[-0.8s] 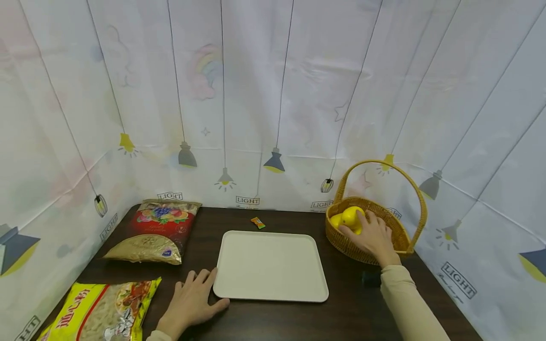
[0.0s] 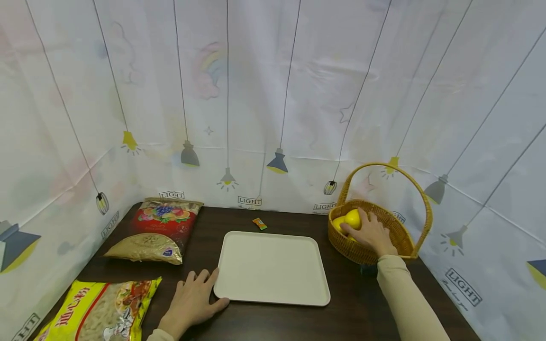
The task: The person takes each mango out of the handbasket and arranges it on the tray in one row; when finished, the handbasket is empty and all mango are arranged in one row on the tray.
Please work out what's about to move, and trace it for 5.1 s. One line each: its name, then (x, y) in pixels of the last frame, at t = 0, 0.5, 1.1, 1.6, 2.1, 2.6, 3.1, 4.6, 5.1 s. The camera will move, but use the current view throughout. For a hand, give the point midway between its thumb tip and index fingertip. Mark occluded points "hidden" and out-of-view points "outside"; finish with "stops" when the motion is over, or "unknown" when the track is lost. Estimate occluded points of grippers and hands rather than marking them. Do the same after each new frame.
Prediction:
yellow mango: (354, 219) (352, 220) (348, 216) (326, 218) (294, 233) (264, 249) (250, 251) (228, 248) (231, 248)
right hand: (357, 214) (356, 215) (353, 211) (331, 216) (299, 230) (269, 247) (255, 250) (234, 248) (244, 248)

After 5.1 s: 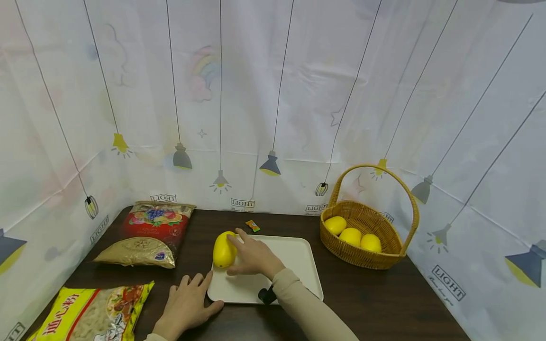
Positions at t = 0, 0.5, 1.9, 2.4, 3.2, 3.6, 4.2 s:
right hand: (238, 250) (268, 241) (344, 228) (367, 230) stops

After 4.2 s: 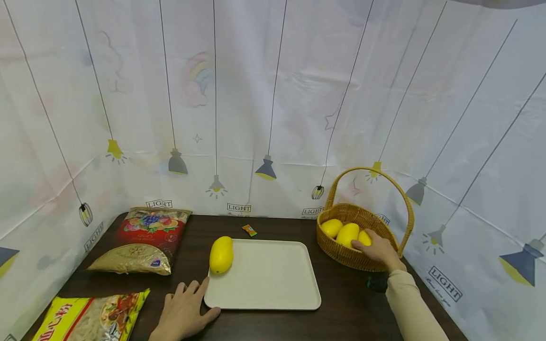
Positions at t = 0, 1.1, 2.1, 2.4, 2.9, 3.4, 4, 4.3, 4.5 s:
yellow mango: (365, 239) (362, 226) (320, 227) (302, 236) (275, 248) (258, 256) stops
right hand: (366, 233) (365, 218) (323, 222) (307, 230) (282, 242) (267, 249) (266, 249) stops

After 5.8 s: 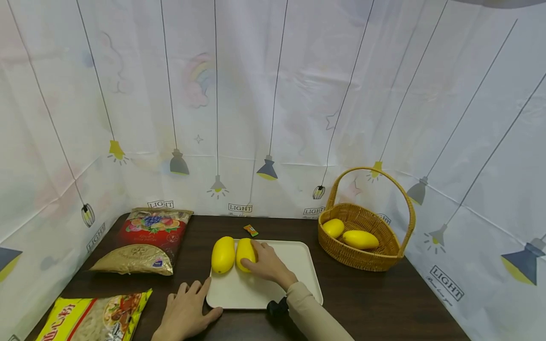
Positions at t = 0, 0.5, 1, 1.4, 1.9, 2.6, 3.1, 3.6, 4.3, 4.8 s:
right hand: (256, 247) (256, 247) (263, 242) (281, 234) (309, 225) (348, 221) (361, 225) stops

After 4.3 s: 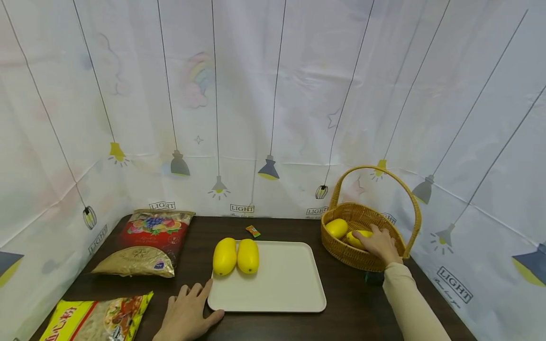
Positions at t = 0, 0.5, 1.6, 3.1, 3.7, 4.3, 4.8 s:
yellow mango: (359, 239) (358, 238) (356, 238) (329, 227) (302, 248) (288, 261) (281, 263)
right hand: (369, 227) (367, 227) (364, 232) (334, 223) (306, 246) (293, 257) (287, 261)

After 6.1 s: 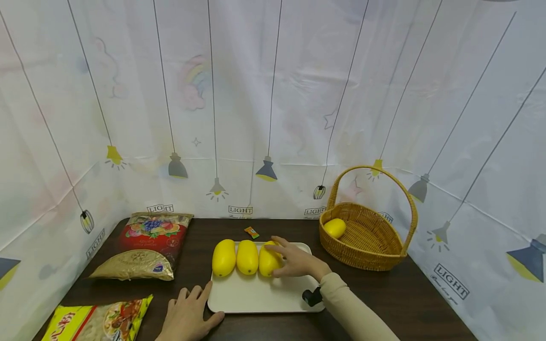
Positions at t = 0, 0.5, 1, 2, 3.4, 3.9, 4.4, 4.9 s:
right hand: (278, 257) (294, 244) (323, 219) (342, 220) (339, 224) (340, 222) (349, 217) (347, 218)

